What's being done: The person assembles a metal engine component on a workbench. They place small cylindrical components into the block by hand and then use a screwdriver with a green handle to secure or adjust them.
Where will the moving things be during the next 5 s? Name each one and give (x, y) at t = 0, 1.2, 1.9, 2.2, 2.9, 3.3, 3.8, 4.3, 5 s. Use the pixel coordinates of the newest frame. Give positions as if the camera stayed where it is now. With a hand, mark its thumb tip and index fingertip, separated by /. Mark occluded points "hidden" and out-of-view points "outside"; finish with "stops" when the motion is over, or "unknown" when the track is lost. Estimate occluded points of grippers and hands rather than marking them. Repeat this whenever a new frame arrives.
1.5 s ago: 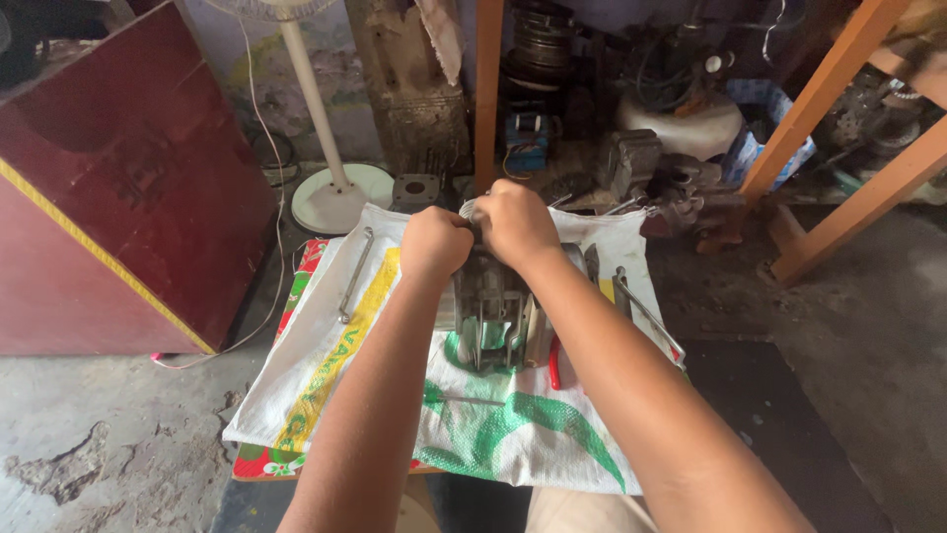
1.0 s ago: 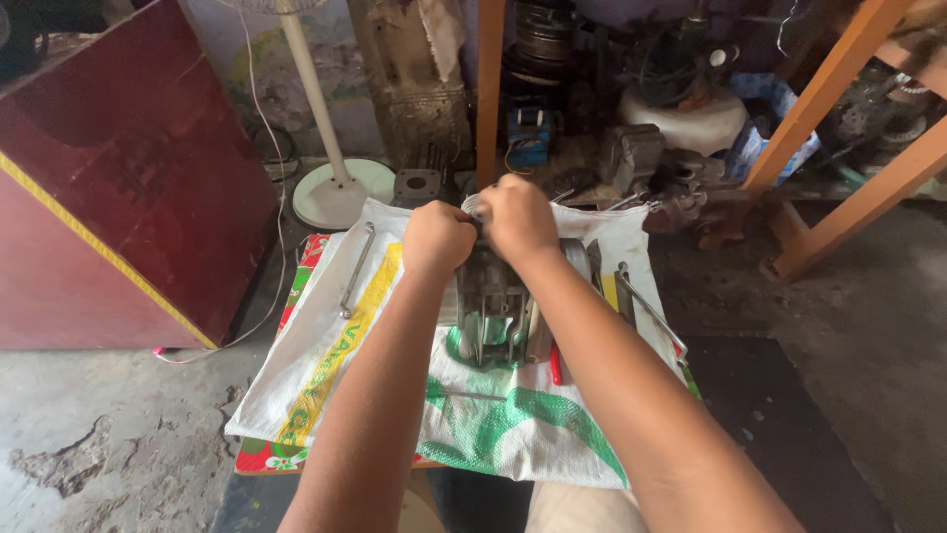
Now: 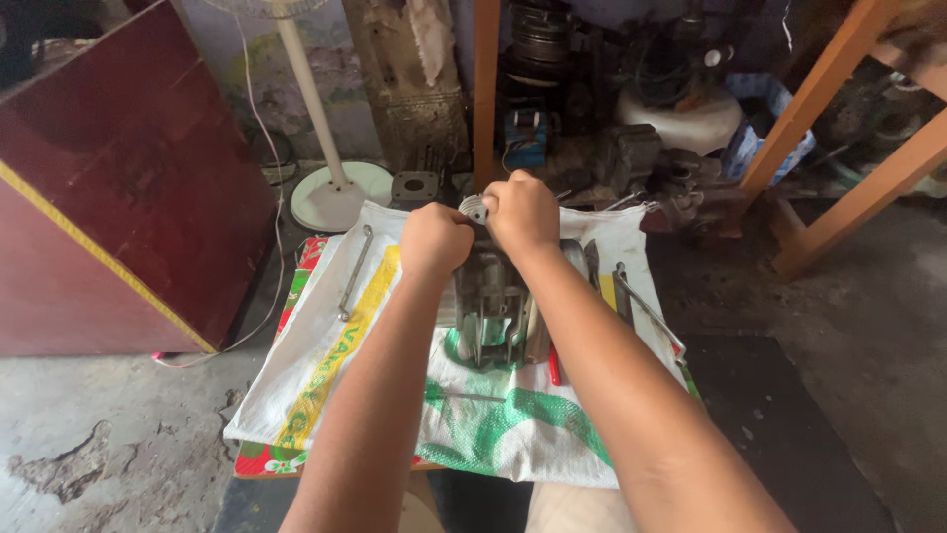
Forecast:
green-handled screwdriver: (441, 392) (441, 392) (441, 392) (441, 392) (434, 388) (455, 383) (368, 228) (376, 232) (389, 242)
left hand: (462, 230)/(468, 219) (467, 231)/(470, 222) (463, 230)/(468, 221) (464, 229)/(467, 221) (435, 375)/(430, 365) (433, 398)/(438, 384) (427, 232)/(433, 227) (434, 234)/(433, 234) (449, 230)/(448, 227)
right hand: (482, 201)/(480, 199) (482, 208)/(480, 207) (533, 220)/(537, 213) (528, 226)/(532, 220) (530, 226)/(536, 220) stops

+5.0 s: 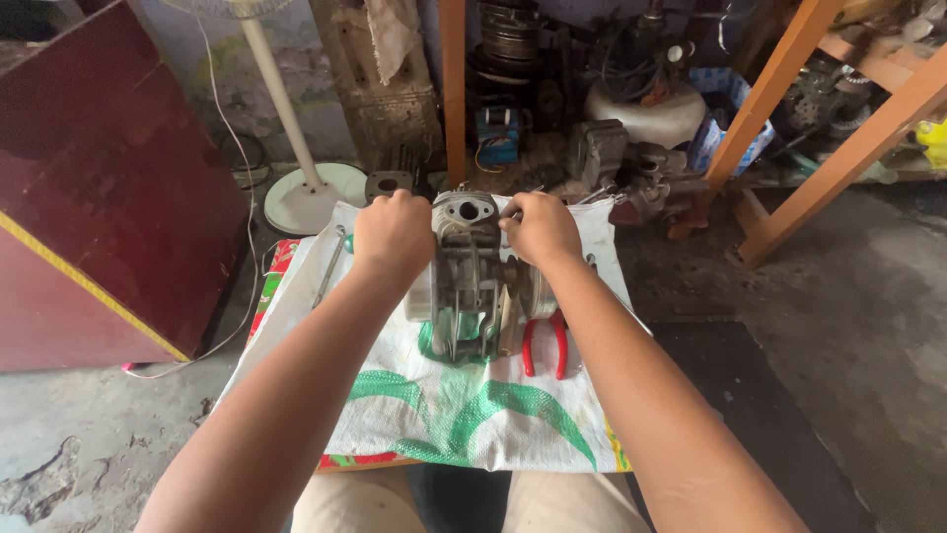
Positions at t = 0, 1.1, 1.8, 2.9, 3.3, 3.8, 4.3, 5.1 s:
green-handled screwdriver: (355, 240) (460, 202) (474, 187) (481, 200) (455, 200) (473, 210) (466, 197) (465, 217)
left hand: (418, 227)/(417, 224) (457, 213)/(456, 204) (464, 220)/(468, 192) (481, 219)/(459, 209) (461, 217)/(444, 215) (480, 225)/(469, 208) (482, 212)/(469, 205) (463, 234)/(453, 225)
right hand: (503, 223)/(508, 217) (503, 208)/(501, 196) (482, 180)/(491, 209) (489, 181)/(501, 212) (562, 231)/(548, 249) (532, 155)/(539, 171) (516, 209)/(538, 208) (504, 219)/(511, 207)

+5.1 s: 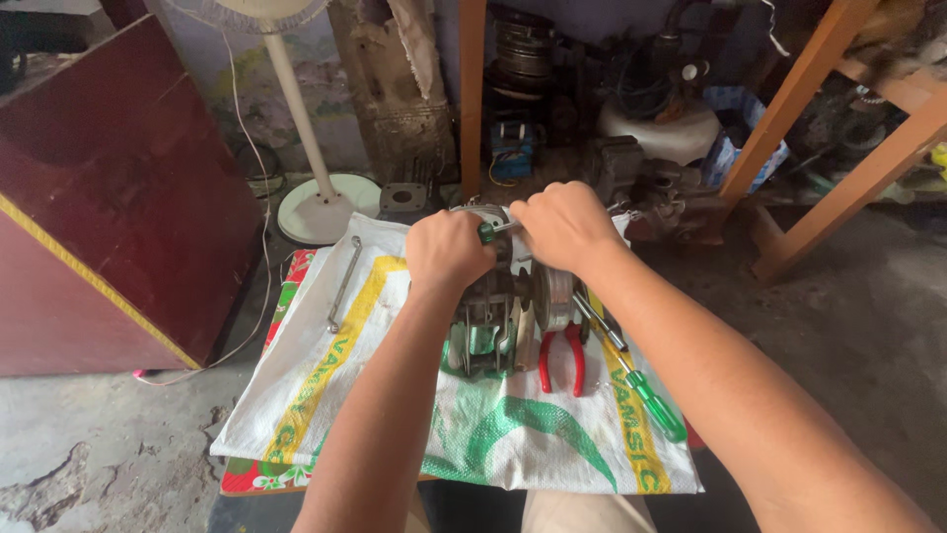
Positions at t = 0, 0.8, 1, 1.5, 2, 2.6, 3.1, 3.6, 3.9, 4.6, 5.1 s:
green-handled screwdriver: (490, 231) (484, 230) (485, 230) (475, 229) (522, 167) (533, 200) (532, 201) (527, 208) (536, 211) (541, 210) (535, 216)
left hand: (484, 247)/(474, 238) (478, 248)/(474, 234) (477, 243)/(474, 234) (460, 238)/(456, 213) (472, 216)/(474, 200) (463, 217)/(469, 200) (451, 222)/(459, 210) (458, 225)/(454, 214) stops
right hand: (526, 234)/(533, 222) (506, 233)/(503, 225) (505, 230)/(498, 220) (496, 230)/(495, 226) (496, 190)/(493, 184) (504, 213)/(506, 204) (499, 216)/(505, 211) (490, 216)/(496, 212) (500, 220)/(507, 215) stops

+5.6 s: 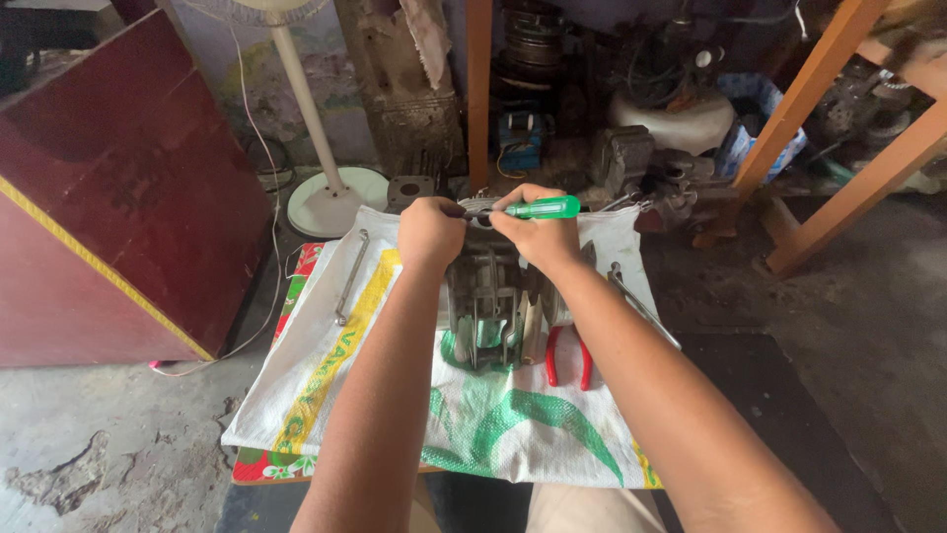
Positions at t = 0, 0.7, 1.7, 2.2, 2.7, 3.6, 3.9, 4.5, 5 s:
green-handled screwdriver: (533, 209) (537, 209) (536, 210) (534, 210) (535, 211) (537, 207) (535, 211) (533, 209) (436, 161)
left hand: (462, 221)/(460, 209) (457, 221)/(461, 208) (459, 219)/(459, 206) (458, 220)/(459, 206) (460, 218)/(460, 207) (459, 221)/(462, 207) (459, 220)/(463, 207) (473, 219)/(475, 203) (436, 215)/(426, 212)
right hand: (497, 215)/(503, 210) (499, 214)/(506, 211) (500, 215)/(506, 210) (496, 214)/(503, 210) (499, 214)/(505, 211) (497, 212)/(504, 209) (498, 214)/(504, 209) (493, 217)/(501, 211) (520, 199)/(510, 192)

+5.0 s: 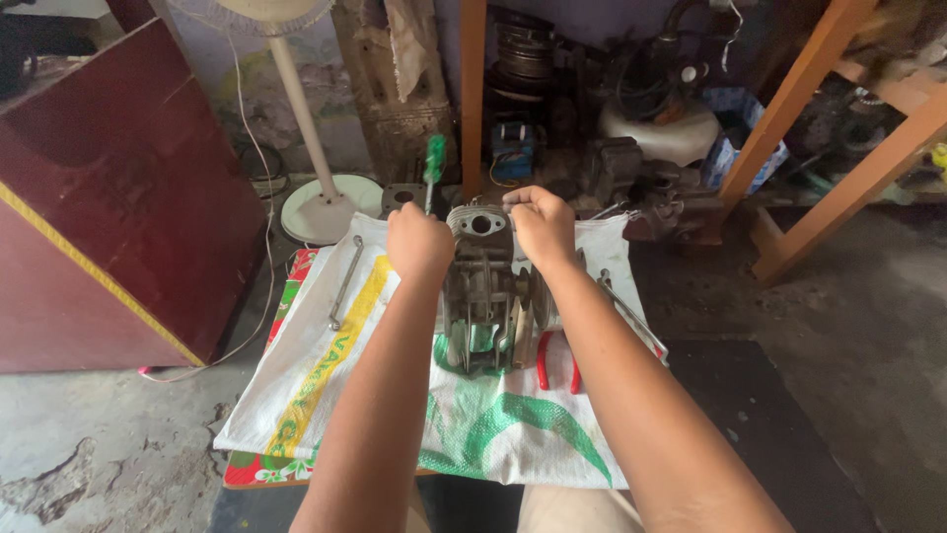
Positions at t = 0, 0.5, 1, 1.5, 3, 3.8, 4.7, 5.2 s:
green-handled screwdriver: (434, 167) (409, 218) (382, 272) stops
small metal bolt: (511, 203) (508, 215) (480, 219) (474, 212) hidden hidden hidden hidden
left hand: (433, 220)/(422, 217) (423, 231)/(409, 221) (441, 227)/(443, 218) (460, 229)/(449, 229) (463, 251)/(456, 224) (460, 249)/(455, 231) stops
right hand: (516, 205)/(506, 199) (500, 223)/(496, 205) (481, 230)/(480, 214) (470, 215)/(469, 208) (470, 217)/(468, 212) (475, 227)/(469, 225) (467, 217)/(462, 218) (464, 216)/(464, 215)

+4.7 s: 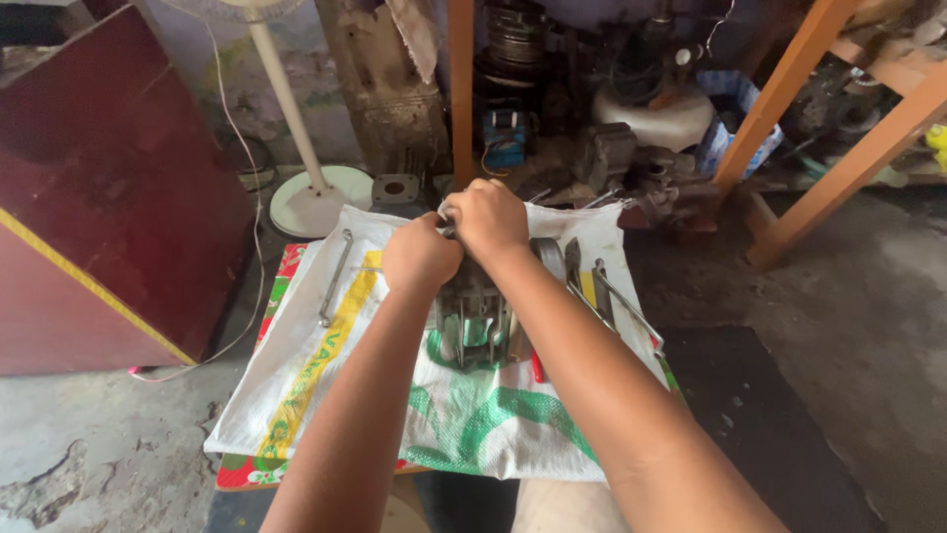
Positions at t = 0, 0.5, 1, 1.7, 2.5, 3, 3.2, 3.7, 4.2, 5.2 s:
left hand: (449, 244)/(445, 226) (449, 245)/(444, 229) (445, 244)/(442, 233) (449, 239)/(445, 234) (450, 243)/(448, 236) (452, 245)/(449, 236) (452, 246)/(448, 236) (452, 249)/(443, 236) (451, 229)/(448, 211) (437, 216)/(439, 205)
right hand: (454, 211)/(449, 212) (452, 211)/(451, 209) (455, 210)/(455, 212) (458, 224)/(453, 219) (458, 221)/(454, 222) (468, 232)/(463, 230) (467, 232)/(463, 227) (494, 209)/(494, 202) (484, 217)/(485, 204) (481, 227)/(476, 200)

